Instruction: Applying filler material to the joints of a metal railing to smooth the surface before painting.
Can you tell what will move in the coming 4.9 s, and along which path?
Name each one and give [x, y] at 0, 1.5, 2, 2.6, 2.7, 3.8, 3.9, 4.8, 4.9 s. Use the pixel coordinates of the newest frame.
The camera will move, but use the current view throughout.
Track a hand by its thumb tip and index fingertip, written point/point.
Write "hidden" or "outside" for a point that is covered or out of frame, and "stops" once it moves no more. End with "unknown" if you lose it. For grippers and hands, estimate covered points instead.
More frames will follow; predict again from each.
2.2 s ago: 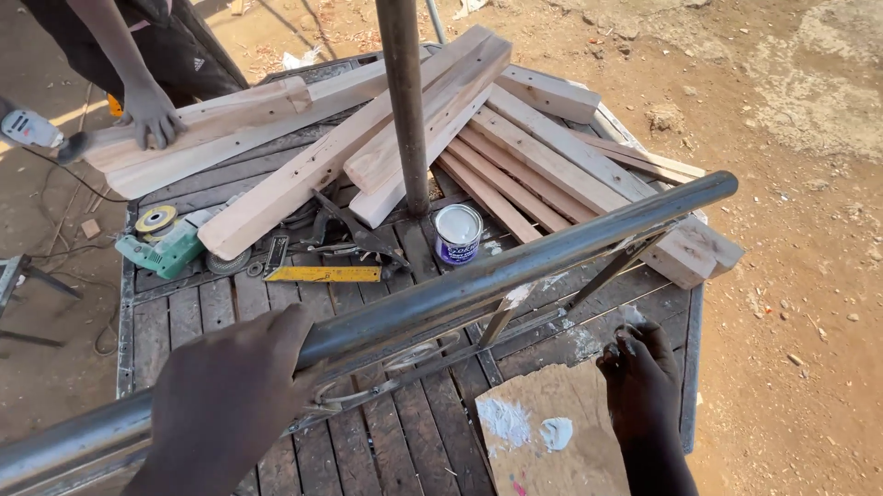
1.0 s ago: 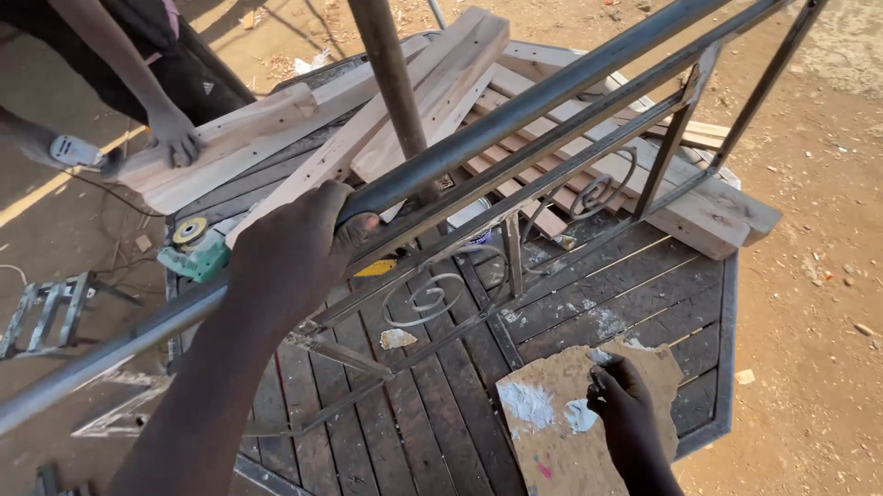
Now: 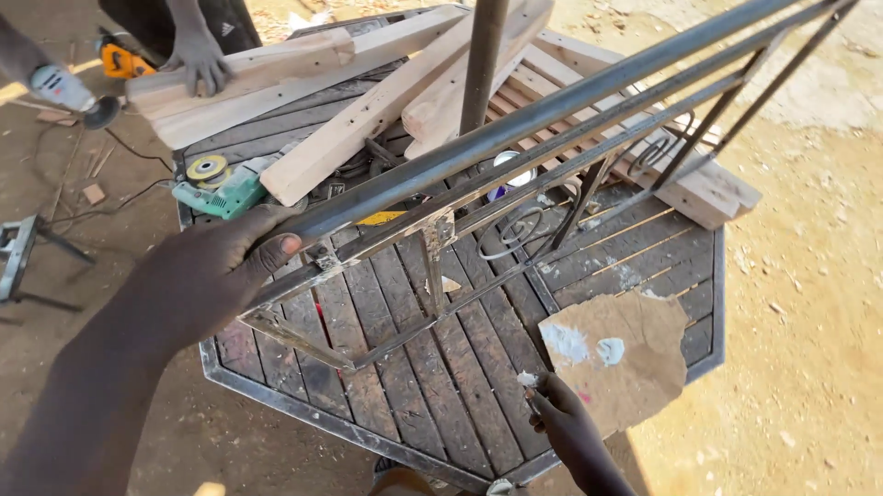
metal railing with scrollwork: [531, 190] [567, 325] [518, 256] [509, 232] [513, 227] [522, 218] [520, 216] [529, 221] [528, 222]
left hand: [295, 240]/[288, 211] [438, 346]/[428, 291] [411, 277]/[429, 249] [390, 254]/[409, 220] [388, 253]/[409, 216] [386, 255]/[406, 208] [383, 253]/[406, 208] [391, 258]/[410, 214] [391, 260]/[411, 213]
right hand: [528, 393]/[531, 400] outside [399, 461]/[448, 435] [412, 299]/[464, 284] [413, 290]/[465, 273] [433, 301]/[465, 264] [433, 303]/[463, 266] [431, 302]/[456, 279] [428, 300]/[455, 277]

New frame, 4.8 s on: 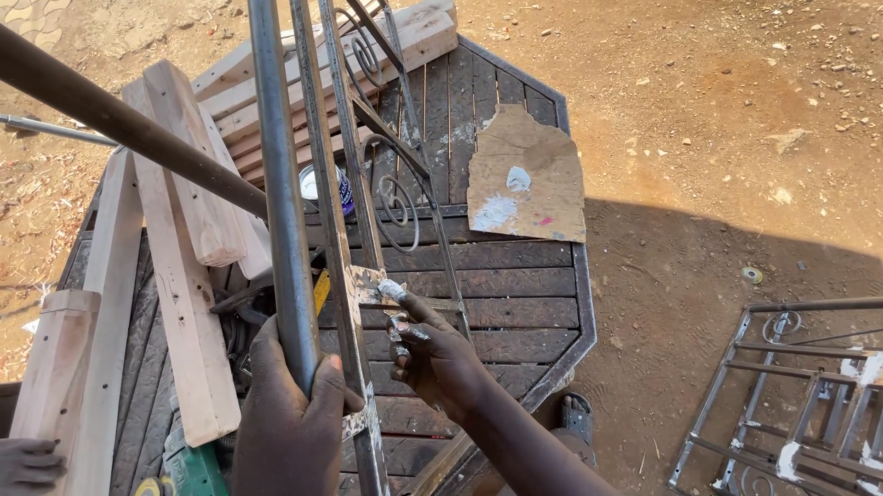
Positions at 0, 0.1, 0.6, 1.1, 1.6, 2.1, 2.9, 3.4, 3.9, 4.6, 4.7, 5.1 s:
metal railing with scrollwork: [362, 204] [362, 205] [365, 202] [370, 199] [372, 198] [373, 197] [380, 202] [373, 211] [392, 225] [382, 232] [390, 233] [397, 229]
left hand: [331, 357]/[298, 315] [333, 358]/[298, 314] [336, 363]/[295, 313] [345, 363]/[300, 314] [338, 357]/[292, 313] [343, 363]/[298, 312] [352, 359]/[312, 309] [316, 341]/[317, 316] [328, 337]/[337, 302] [330, 337]/[348, 301] [334, 335]/[359, 317] [340, 338]/[350, 297]
right hand: [400, 329]/[390, 295] [397, 331]/[388, 294] [377, 351]/[376, 294] [386, 354]/[365, 285] [417, 337]/[422, 262] [389, 340]/[374, 263] [394, 324]/[379, 256] [435, 443]/[430, 367] outside/[413, 381] [442, 478]/[451, 379] [434, 489]/[432, 384] [453, 473]/[446, 372]

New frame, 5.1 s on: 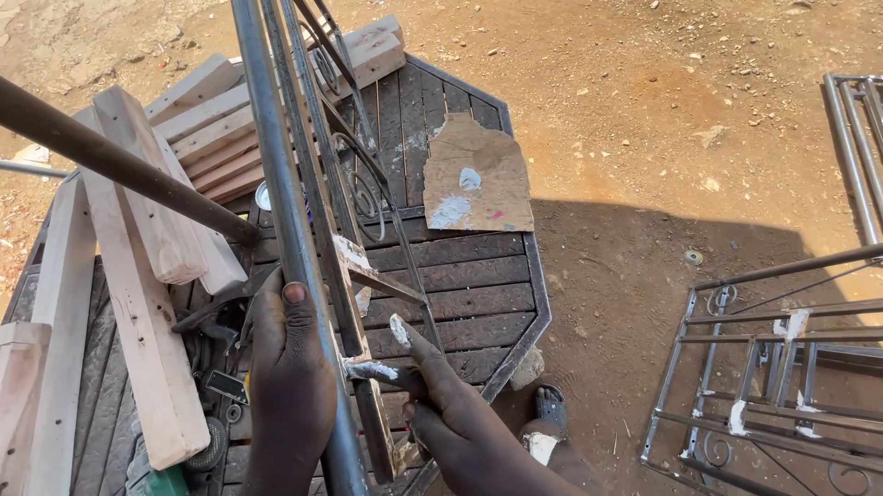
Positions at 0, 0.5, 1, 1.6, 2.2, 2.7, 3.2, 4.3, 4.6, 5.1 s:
metal railing with scrollwork: [339, 196] [345, 196] [341, 198] [337, 173] [348, 136] [347, 134] [340, 150] [377, 181] stops
left hand: [292, 289]/[303, 264] [293, 291]/[299, 265] [245, 297]/[283, 276] [325, 221]/[279, 185] [329, 197]/[273, 190] [338, 193]/[284, 197] [317, 165]/[292, 163] [363, 143]/[349, 139] [358, 145]/[345, 143] [349, 150]/[340, 145]
right hand: [405, 406]/[394, 322] [400, 381]/[391, 320] [391, 400]/[376, 330] [507, 308]/[508, 294] [466, 224]/[445, 200] [468, 218]/[458, 218] [472, 278]/[480, 239] [458, 405]/[418, 347] [441, 399]/[432, 359] [420, 387]/[406, 336]

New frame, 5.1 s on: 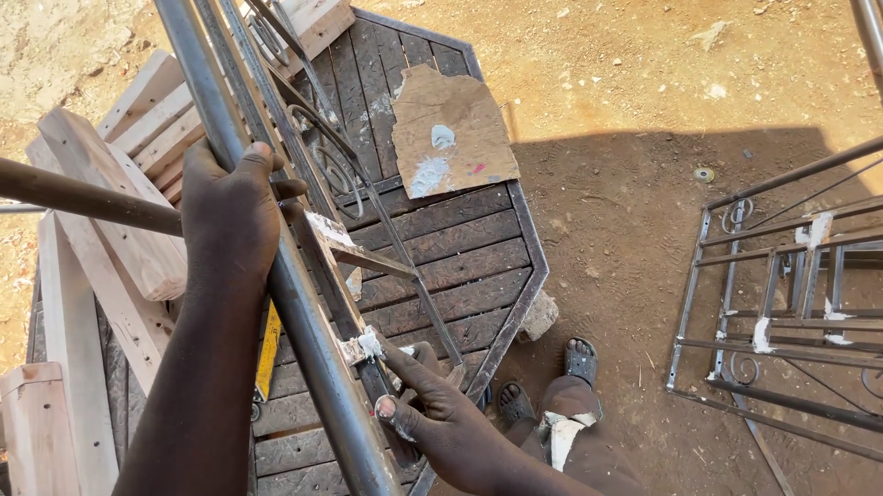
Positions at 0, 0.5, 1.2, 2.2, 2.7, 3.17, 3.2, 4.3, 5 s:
metal railing with scrollwork: [304, 172] [299, 168] [292, 189] [284, 189] [303, 194] [303, 191] [303, 191] [265, 205] [262, 230]
left hand: [257, 146]/[250, 140] [241, 151]/[235, 149] [218, 171]/[216, 169] [214, 174]/[211, 170] [224, 168]/[230, 174] [223, 168]/[237, 178] [221, 169]/[232, 171] [174, 204]/[172, 193] [168, 212]/[160, 197]
right hand: [383, 399]/[372, 338] [356, 425]/[340, 358] [376, 421]/[391, 349] [352, 454]/[366, 358] [353, 472]/[356, 389] [385, 433]/[353, 376] [374, 439]/[352, 375] [375, 435]/[331, 356] [550, 399]/[556, 345]

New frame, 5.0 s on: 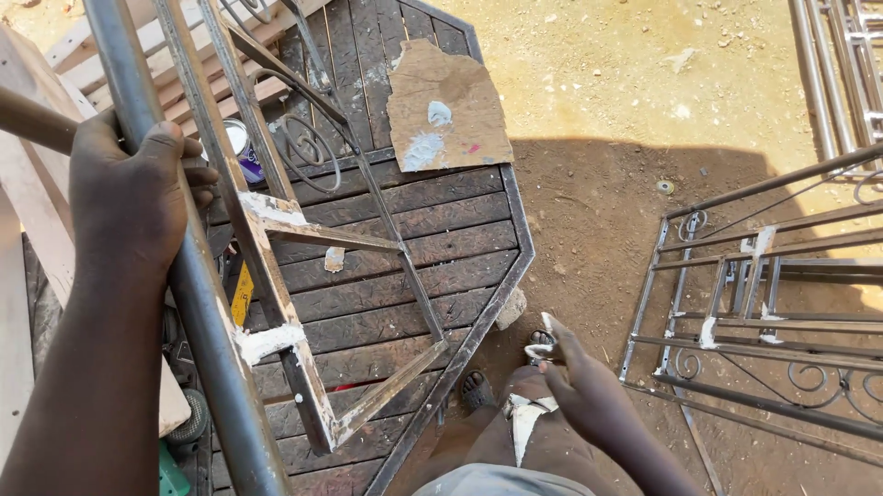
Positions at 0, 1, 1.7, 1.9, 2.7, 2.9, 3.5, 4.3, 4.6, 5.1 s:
metal railing with scrollwork: [269, 165] [261, 119] [281, 117] [269, 129] [295, 169] [298, 174] [292, 196] [294, 195] [295, 198] [277, 204]
left hand: [169, 127]/[157, 111] [226, 126]/[212, 117] [322, 242]/[251, 259] [317, 230]/[258, 254] unknown
right hand: [544, 368]/[549, 319] [546, 300]/[530, 281] [515, 216]/[499, 223] [492, 246]/[478, 260] [447, 299]/[442, 311] [448, 315]/[445, 327] [418, 297]/[415, 309] [423, 297]/[416, 309] [424, 299]/[415, 311] [421, 305]/[410, 317]

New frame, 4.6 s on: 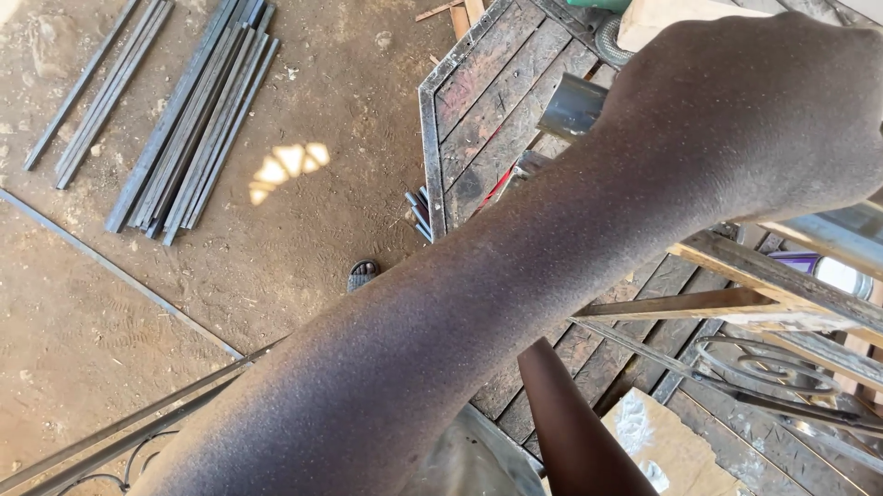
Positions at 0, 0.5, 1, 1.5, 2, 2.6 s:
metal railing with scrollwork: [807, 344] [827, 325] [829, 338] [878, 359] [845, 361] [863, 377]
left hand: [863, 122]/[828, 117] [880, 123]/[841, 108] outside/[814, 84] outside/[802, 73] outside/[802, 85] outside/[798, 102]
right hand: [513, 294]/[509, 276] [511, 287]/[509, 268] [514, 291]/[514, 272] [530, 291]/[535, 270] [515, 291]/[520, 269] [469, 291]/[481, 268]

